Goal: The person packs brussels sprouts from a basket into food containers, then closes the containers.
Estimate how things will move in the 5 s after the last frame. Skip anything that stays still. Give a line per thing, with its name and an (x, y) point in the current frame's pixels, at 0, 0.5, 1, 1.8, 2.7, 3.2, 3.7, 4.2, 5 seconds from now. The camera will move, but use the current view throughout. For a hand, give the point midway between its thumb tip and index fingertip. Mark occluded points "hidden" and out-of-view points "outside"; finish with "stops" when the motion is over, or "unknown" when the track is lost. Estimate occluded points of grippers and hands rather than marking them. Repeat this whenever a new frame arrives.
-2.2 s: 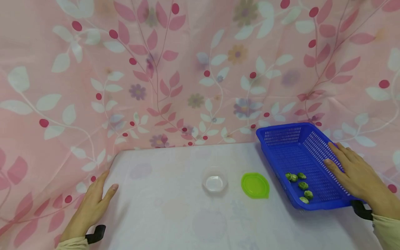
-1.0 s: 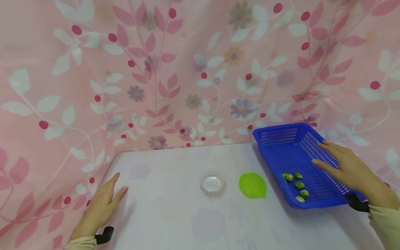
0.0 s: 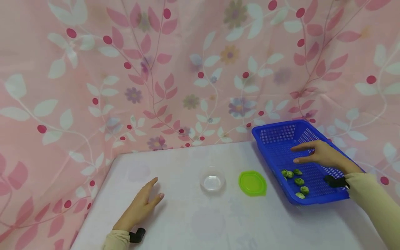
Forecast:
small pale green brussels sprout: (284, 172) (284, 172) (284, 172) hidden hidden hidden (277, 162) (274, 157) (276, 147)
left hand: (158, 187) (182, 183) (193, 179) (204, 179) stops
right hand: (292, 157) (283, 165) (279, 172) (279, 172) (276, 171) (276, 170) (274, 166) (273, 160) (276, 147)

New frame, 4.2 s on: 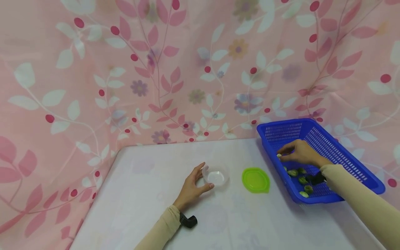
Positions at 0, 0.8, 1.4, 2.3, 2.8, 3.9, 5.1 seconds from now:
small pale green brussels sprout: (279, 156) (282, 145) (263, 148) (224, 163) (216, 165) (207, 167) (209, 173)
right hand: (278, 158) (282, 145) (265, 148) (223, 163) (215, 165) (206, 168) (207, 174)

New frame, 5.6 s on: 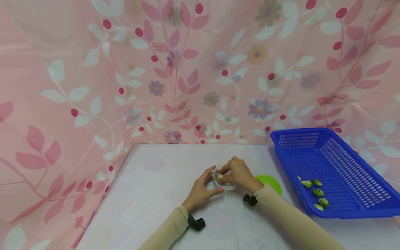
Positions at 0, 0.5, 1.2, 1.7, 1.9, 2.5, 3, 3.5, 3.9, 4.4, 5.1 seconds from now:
right hand: (218, 178) (219, 178) (239, 163) (274, 152) (285, 151) (297, 163) (298, 178) (299, 180) (298, 181) (299, 181) (297, 174)

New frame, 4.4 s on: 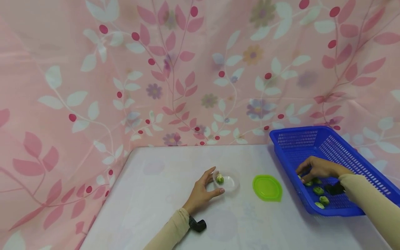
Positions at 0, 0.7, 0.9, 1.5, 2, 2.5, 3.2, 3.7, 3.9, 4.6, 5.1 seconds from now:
green and white brussels sprout: (300, 177) (298, 170) (298, 167) (300, 153) (295, 151) (280, 155) (251, 160) (234, 167) (229, 169) (226, 175) (224, 176)
right hand: (299, 180) (297, 173) (296, 169) (300, 154) (295, 152) (280, 155) (251, 162) (233, 169) (228, 171) (224, 175) (223, 177)

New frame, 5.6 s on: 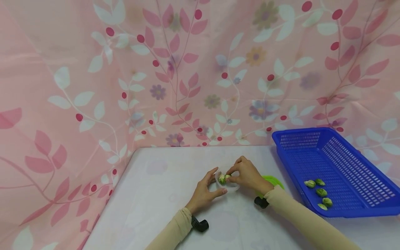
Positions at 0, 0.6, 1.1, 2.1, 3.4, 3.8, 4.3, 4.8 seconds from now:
right hand: (226, 179) (227, 179) (227, 178) (238, 172) (312, 174) (320, 182) stops

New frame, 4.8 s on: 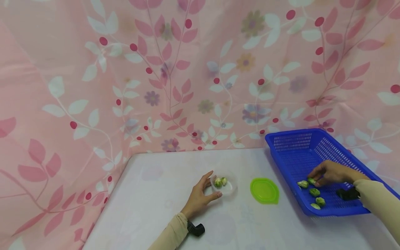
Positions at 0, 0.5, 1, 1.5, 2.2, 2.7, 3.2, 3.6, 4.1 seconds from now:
small green brussels sprout: (311, 181) (310, 181) (305, 172) (303, 161) (291, 152) (270, 161) (245, 168) (232, 176) (228, 179)
right hand: (313, 182) (311, 183) (305, 173) (303, 164) (291, 153) (270, 162) (244, 170) (230, 178) (226, 180)

